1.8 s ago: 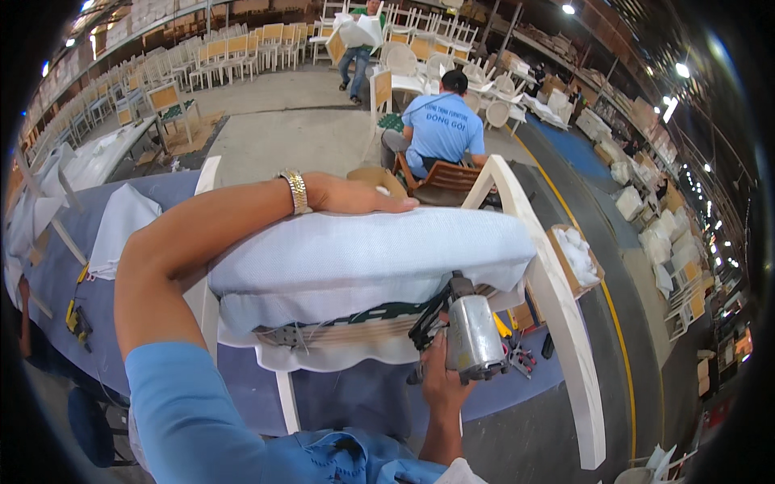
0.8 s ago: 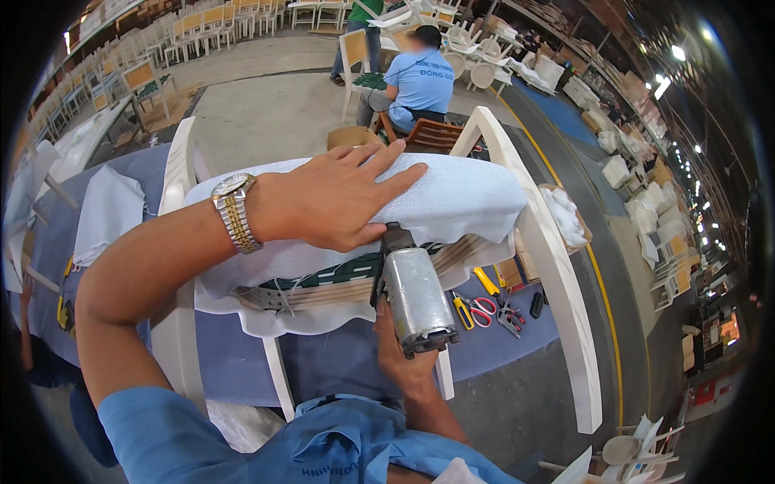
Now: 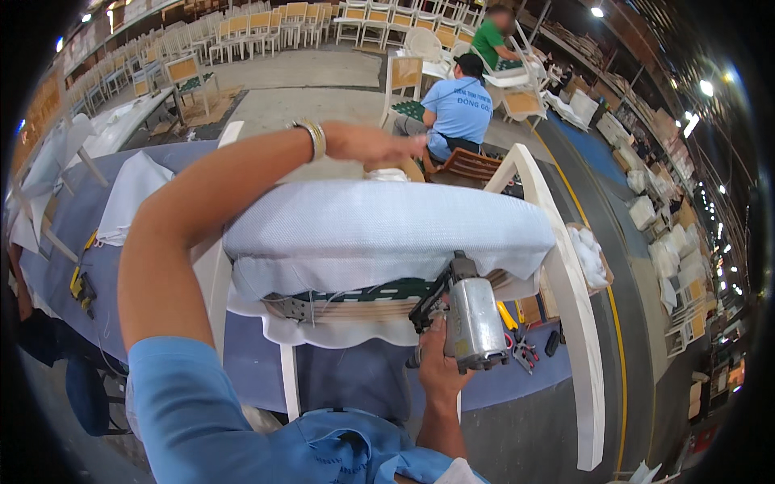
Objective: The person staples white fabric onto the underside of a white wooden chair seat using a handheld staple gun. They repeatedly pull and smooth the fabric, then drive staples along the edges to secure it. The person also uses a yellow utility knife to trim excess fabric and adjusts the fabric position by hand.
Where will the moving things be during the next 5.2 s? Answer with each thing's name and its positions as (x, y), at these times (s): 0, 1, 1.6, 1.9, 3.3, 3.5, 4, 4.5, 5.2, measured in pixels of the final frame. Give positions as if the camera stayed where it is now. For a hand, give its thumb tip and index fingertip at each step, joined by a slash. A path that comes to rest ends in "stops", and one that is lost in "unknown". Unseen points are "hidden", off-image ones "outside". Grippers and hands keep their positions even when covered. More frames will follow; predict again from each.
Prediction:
white wooden chair with fabric-covered seat: (381, 266) (382, 273) (381, 268) (381, 269) (382, 275) (379, 268) (408, 263) (410, 249) (363, 263)
silver pneumatic staple gun: (470, 315) (425, 321) (416, 319) (415, 320) (376, 373) stops
left hand: (430, 153)/(421, 164) (396, 249)/(451, 194) (385, 244)/(453, 195) (383, 243)/(454, 196) (382, 266)/(343, 176) (375, 267)/(335, 176) (340, 265)/(315, 166) (338, 251)/(325, 164) (264, 143)/(239, 130)
right hand: (435, 323)/(450, 304) (382, 339)/(413, 312) (378, 344)/(405, 309) (375, 345)/(404, 310) (431, 115)/(421, 118) (407, 159)/(400, 148) (492, 204)/(481, 190) (476, 192)/(449, 175) (373, 221)/(350, 179)

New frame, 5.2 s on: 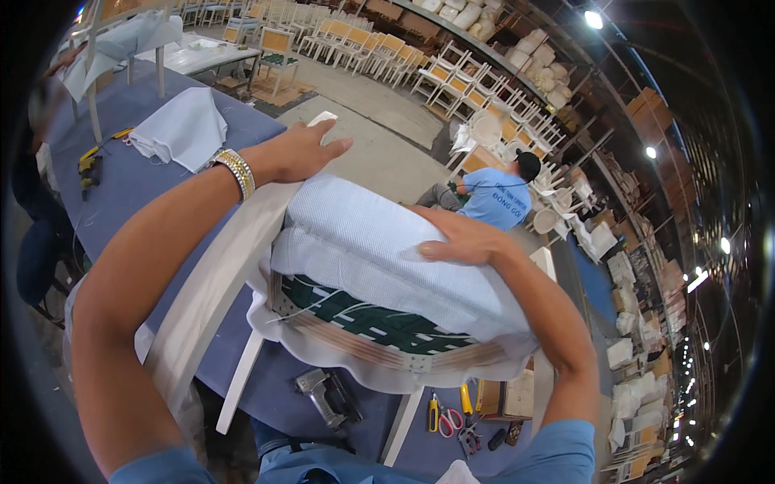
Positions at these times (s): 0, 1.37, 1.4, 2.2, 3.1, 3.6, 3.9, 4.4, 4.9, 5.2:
white wooden chair with fabric-covered seat: (387, 290) (420, 310) (421, 311) (510, 332) (394, 308) (403, 301) (420, 302) (416, 301) (410, 299) (407, 297)
silver pneumatic staple gun: (328, 397) (328, 397) (328, 397) (328, 397) (353, 396) (414, 386) (407, 371) (377, 345) (375, 343) (370, 339)
left hand: (350, 145)/(327, 121) (383, 213)/(371, 191) (399, 233)/(380, 212) (493, 188)/(472, 189) (462, 254)/(438, 262) (472, 239)/(445, 249) (477, 284)/(478, 255) (468, 291)/(483, 256) unknown
right hand: (417, 258)/(403, 216) (509, 282)/(493, 280) (509, 283)/(493, 280) (662, 295)/(659, 249) (342, 406)/(358, 393) (380, 365)/(411, 355) (374, 366)/(401, 352) (338, 357)/(405, 329) (339, 353)/(406, 329) (344, 349)/(401, 328)

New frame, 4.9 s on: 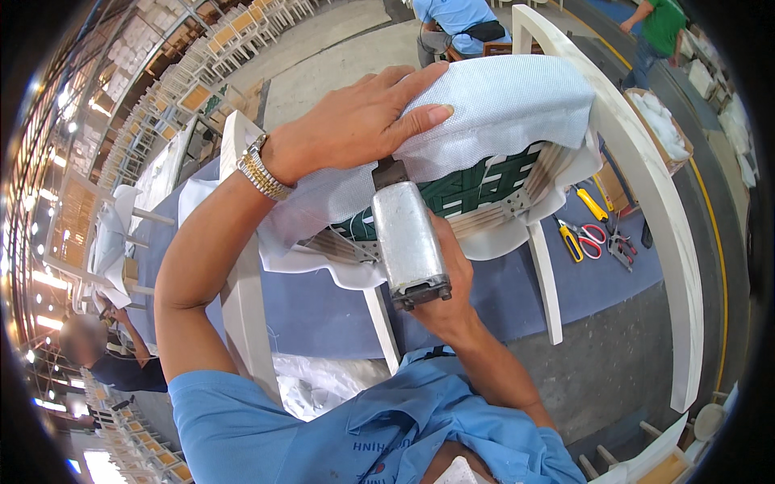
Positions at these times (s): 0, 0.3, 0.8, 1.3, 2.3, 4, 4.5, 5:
white wooden chair with fabric-covered seat: (417, 165) (419, 164) (416, 169) (416, 169) (407, 175) (395, 173) (385, 180) (409, 166)
silver pneumatic staple gun: (407, 237) (404, 237) (518, 238) (475, 214) (459, 229) (445, 258) (447, 295) (453, 304)
right hand: (378, 274)/(416, 205) (383, 265)/(413, 206) (482, 247)/(489, 217) (457, 227)/(468, 196) (431, 240)/(438, 213) (419, 286)/(422, 241) (454, 318)/(452, 289) (467, 332)/(463, 297)

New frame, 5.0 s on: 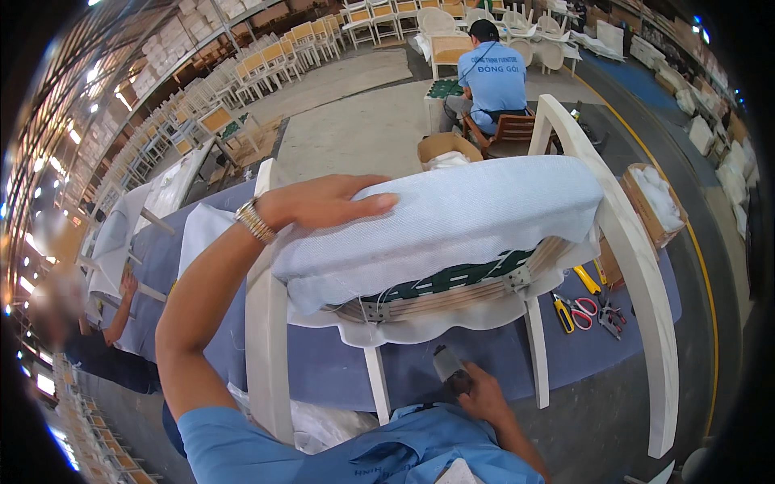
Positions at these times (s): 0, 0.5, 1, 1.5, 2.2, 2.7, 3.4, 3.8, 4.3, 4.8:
white wooden chair with fabric-covered seat: (436, 248) (428, 257) (406, 262) (424, 260) (433, 258) (435, 246) (430, 221) (439, 221) (418, 242) (419, 265)
silver pneumatic staple gun: (452, 369) (452, 366) (471, 374) (471, 374) (471, 374) (471, 374) (471, 374) (471, 374) (471, 374) (466, 368)
left hand: (392, 207)/(383, 185) (373, 150)/(377, 114) (355, 276)/(328, 193) (365, 268)/(333, 193) (304, 146)/(318, 137) (370, 358)/(360, 260) outside (363, 474)/(354, 421) (326, 440)/(305, 385) (320, 439)/(291, 381)
right hand: (462, 394)/(461, 363) (457, 384)/(463, 360) (421, 315)/(395, 235) (404, 174)/(405, 148) (525, 159)/(525, 155) (526, 161)/(521, 155) (516, 153)/(506, 148) (522, 139)/(508, 128) (363, 218)/(365, 168) (465, 387)/(466, 364)

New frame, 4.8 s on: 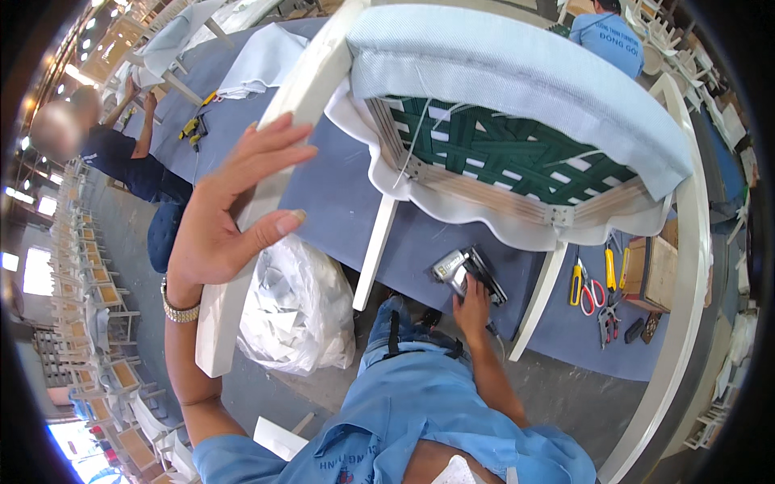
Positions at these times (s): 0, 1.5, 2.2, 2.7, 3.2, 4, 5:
white wooden chair with fabric-covered seat: (509, 103) (518, 111) (521, 110) (534, 108) (522, 108) (545, 107) (515, 99)
silver pneumatic staple gun: (467, 273) (463, 247) (570, 307) (579, 293) (571, 307) stops
left hand: (305, 231)/(307, 151) (270, 206)/(281, 152) (277, 203)/(281, 142) (234, 181)/(251, 127) (331, 223)/(323, 215) (383, 276)/(389, 286) (231, 201)/(248, 185)
right hand: (455, 294)/(469, 270) (453, 258)/(460, 253) (558, 312)/(576, 307) (583, 293)/(586, 285) outside/(669, 474) (646, 399)/(682, 387) (554, 297)/(564, 295)

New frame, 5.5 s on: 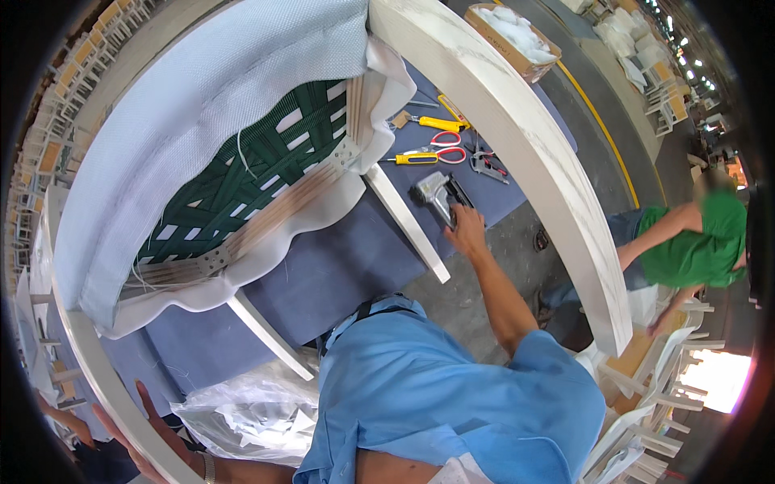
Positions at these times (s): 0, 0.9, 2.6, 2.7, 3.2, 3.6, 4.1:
white wooden chair with fabric-covered seat: (218, 139) (223, 215) (257, 125) (249, 120) (249, 128) (247, 132) (259, 131)
thin metal tucking tool: (424, 104) hidden hidden (27, 230) (63, 234) (62, 235) (75, 242)
left hand: (118, 434)/(90, 401) (154, 447)/(110, 413) (76, 237)/(67, 212) (70, 240)/(63, 212) stops
right hand: (446, 225)/(452, 203) (417, 73)/(419, 74) unknown

